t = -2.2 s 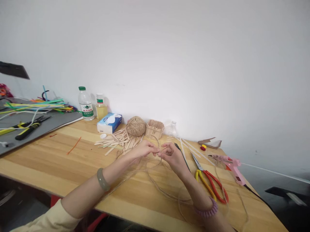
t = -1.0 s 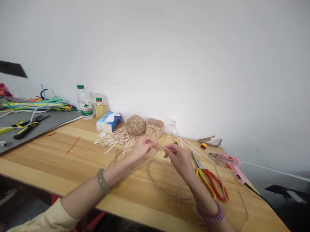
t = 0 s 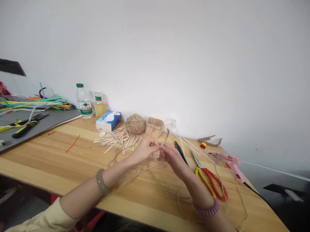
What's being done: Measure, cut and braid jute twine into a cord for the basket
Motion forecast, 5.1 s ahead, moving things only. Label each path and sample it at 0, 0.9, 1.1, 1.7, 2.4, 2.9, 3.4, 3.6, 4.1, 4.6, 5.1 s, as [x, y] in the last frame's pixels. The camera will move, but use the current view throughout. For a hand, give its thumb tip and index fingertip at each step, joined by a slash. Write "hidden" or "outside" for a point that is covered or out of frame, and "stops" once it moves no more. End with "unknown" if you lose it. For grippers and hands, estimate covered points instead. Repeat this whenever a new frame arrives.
braided jute twine strands: [160, 146] [162, 147] [163, 148] [167, 151] [160, 145] [160, 149] [160, 148] [159, 148] [159, 149] stops
left hand: [163, 147]/[160, 154] [161, 144]/[159, 149] [163, 149]/[159, 152] [167, 152]/[162, 155] [160, 144]/[157, 149] [160, 146]/[157, 151] [159, 146]/[158, 150] [159, 148]/[159, 151] [160, 150]/[158, 147] [159, 149]/[156, 151] [157, 144]/[151, 151]
right hand: [162, 146]/[159, 150] [164, 145]/[168, 155] [172, 138]/[171, 144] [184, 134]/[182, 137] [172, 139]/[164, 138] [161, 148]/[159, 151] [161, 147]/[160, 150] [161, 147]/[160, 150] [161, 147]/[160, 150] [154, 151]/[155, 155] [158, 151]/[163, 157]

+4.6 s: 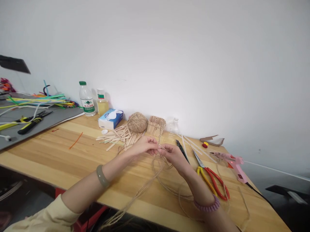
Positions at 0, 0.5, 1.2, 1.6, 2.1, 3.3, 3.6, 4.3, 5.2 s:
braided jute twine strands: [159, 149] [159, 148] [157, 146] [156, 145] [157, 142] [96, 104] [156, 119] [171, 143] [167, 143]
left hand: [161, 147]/[159, 149] [160, 142]/[153, 149] [157, 139]/[155, 143] [155, 137]/[152, 139] [158, 137]/[156, 138] [93, 98]/[90, 98] [156, 115]/[153, 118] [173, 146]/[167, 153] [168, 142]/[162, 148]
right hand: [157, 149]/[157, 153] [160, 149]/[165, 156] [161, 150]/[158, 152] [156, 157]/[158, 165] [159, 146]/[158, 149] unknown

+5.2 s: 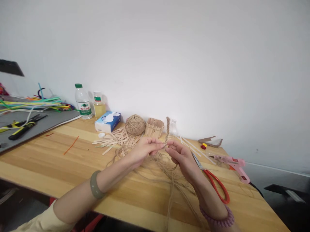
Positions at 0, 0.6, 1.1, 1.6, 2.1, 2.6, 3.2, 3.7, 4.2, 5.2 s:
braided jute twine strands: [165, 146] [163, 148] [163, 150] [164, 147] [165, 146] [199, 132] [182, 138] [165, 147] [162, 148] [163, 143]
left hand: [166, 145]/[160, 151] [163, 147]/[161, 148] [164, 153]/[162, 153] [162, 147]/[164, 149] [159, 147]/[167, 148] [141, 122]/[144, 117] [135, 148]/[138, 147] [168, 150]/[165, 152] unknown
right hand: [166, 148]/[165, 146] [164, 147]/[166, 153] [164, 147]/[166, 153] [164, 144]/[165, 153] [166, 144]/[166, 151] [207, 131]/[205, 137] [184, 136]/[184, 140] [165, 145]/[168, 154] [165, 147]/[164, 152] [168, 142]/[163, 142]

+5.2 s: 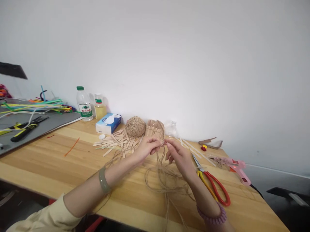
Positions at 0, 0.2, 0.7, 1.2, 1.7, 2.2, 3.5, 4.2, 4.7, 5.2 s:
braided jute twine strands: [163, 144] [163, 147] [167, 145] [169, 147] [167, 145] [168, 146] [166, 148] [163, 150] [162, 153] [163, 150]
left hand: [163, 142]/[160, 147] [164, 145]/[162, 150] [165, 146]/[163, 147] [166, 150]/[167, 151] [162, 148]/[163, 147] [165, 147]/[165, 145] [166, 149]/[164, 152] [164, 151]/[161, 153] [165, 153]/[161, 155] [164, 147]/[160, 150]
right hand: [168, 144]/[163, 144] [164, 147]/[162, 153] [170, 143]/[171, 152] [171, 142]/[174, 154] [170, 142]/[170, 152] [171, 142]/[171, 153] [168, 145]/[171, 154] [160, 153]/[162, 157] [159, 158]/[166, 163] [161, 157]/[169, 162]

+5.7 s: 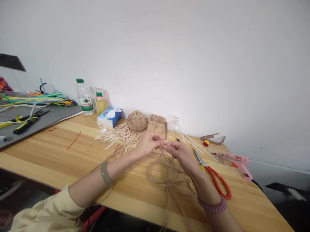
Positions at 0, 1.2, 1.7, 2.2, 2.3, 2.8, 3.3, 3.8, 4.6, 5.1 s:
left hand: [169, 142]/[164, 145] [160, 133]/[158, 138] [165, 138]/[160, 142] [166, 142]/[162, 146] [165, 142]/[162, 145] [167, 142]/[164, 146] [167, 142]/[163, 145] [167, 140]/[164, 145] [165, 143]/[163, 145] [165, 144]/[162, 146]
right hand: [163, 146]/[161, 150] [166, 148]/[165, 151] [169, 139]/[168, 143] [167, 143]/[163, 144] [167, 143]/[163, 144] [167, 143]/[166, 146] [165, 144]/[166, 146] [167, 144]/[167, 151] [166, 144]/[167, 152] [169, 140]/[168, 148]

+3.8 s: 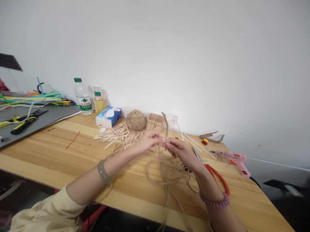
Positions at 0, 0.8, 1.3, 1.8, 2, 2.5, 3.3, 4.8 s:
braided jute twine strands: [164, 142] [164, 143] [165, 141] [166, 139] [167, 139] [176, 133] [294, 117] [168, 143]
left hand: [166, 139]/[163, 143] [164, 142]/[162, 143] [164, 142]/[161, 145] [164, 143]/[162, 144] [164, 145]/[164, 144] [153, 123]/[157, 121] [74, 111]/[85, 114] [169, 144]/[168, 143]
right hand: [166, 143]/[166, 150] [165, 142]/[166, 151] [168, 138]/[167, 147] [166, 138]/[165, 145] [168, 137]/[166, 144] [181, 131]/[179, 135] [280, 102]/[297, 111] [169, 141]/[169, 151]

